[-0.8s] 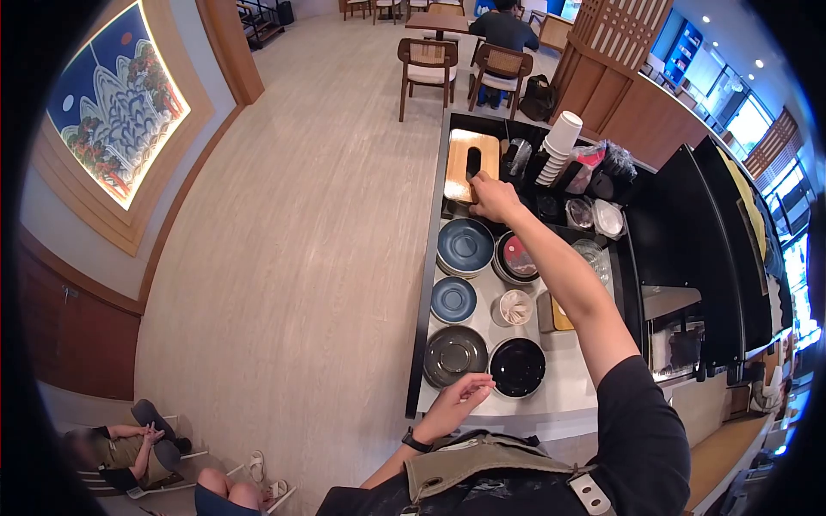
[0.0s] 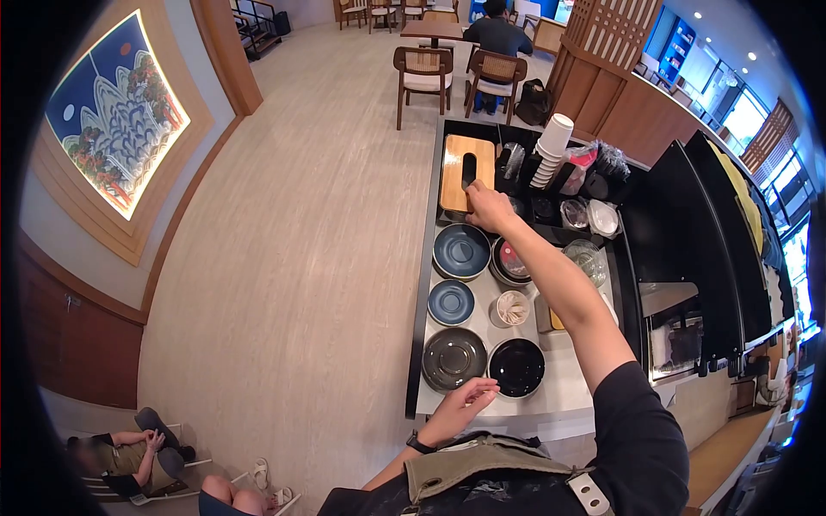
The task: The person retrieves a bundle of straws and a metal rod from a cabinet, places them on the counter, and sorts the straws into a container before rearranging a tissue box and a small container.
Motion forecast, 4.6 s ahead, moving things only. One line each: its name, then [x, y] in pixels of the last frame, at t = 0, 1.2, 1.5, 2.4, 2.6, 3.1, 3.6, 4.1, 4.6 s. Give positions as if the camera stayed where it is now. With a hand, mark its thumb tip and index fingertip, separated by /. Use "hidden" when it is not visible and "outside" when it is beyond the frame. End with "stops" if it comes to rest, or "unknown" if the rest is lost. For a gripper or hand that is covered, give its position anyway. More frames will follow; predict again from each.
large tissue box with bamboo lid: [467, 174] [469, 166] [469, 166] [479, 144] [500, 149] [593, 345] [611, 415] [600, 421] [588, 405]
small square tissue box with yellow lid: [551, 316] [551, 316] [551, 316] [551, 316] [551, 316] [551, 316] [551, 316] [551, 316] [569, 307]
left hand: [492, 394]/[496, 383] [497, 389]/[500, 380] [497, 389]/[500, 379] [479, 243]/[480, 233] [461, 236]/[475, 224] [536, 344]/[547, 332] [581, 419]/[580, 400] [577, 375]/[573, 356] [564, 342]/[586, 289]
right hand: [469, 219]/[472, 193] [473, 206]/[472, 181] [473, 206]/[472, 180] [486, 188]/[485, 161] [516, 202]/[508, 166] [621, 402]/[617, 383] [628, 461]/[632, 433] [608, 454]/[619, 435] [594, 439]/[607, 427]

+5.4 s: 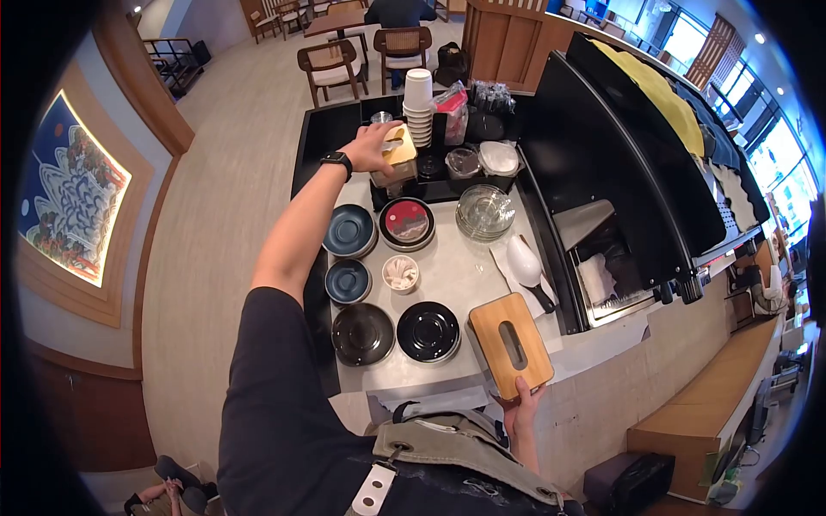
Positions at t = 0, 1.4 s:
left hand: [388, 174]/[402, 124] [472, 233]/[473, 226]

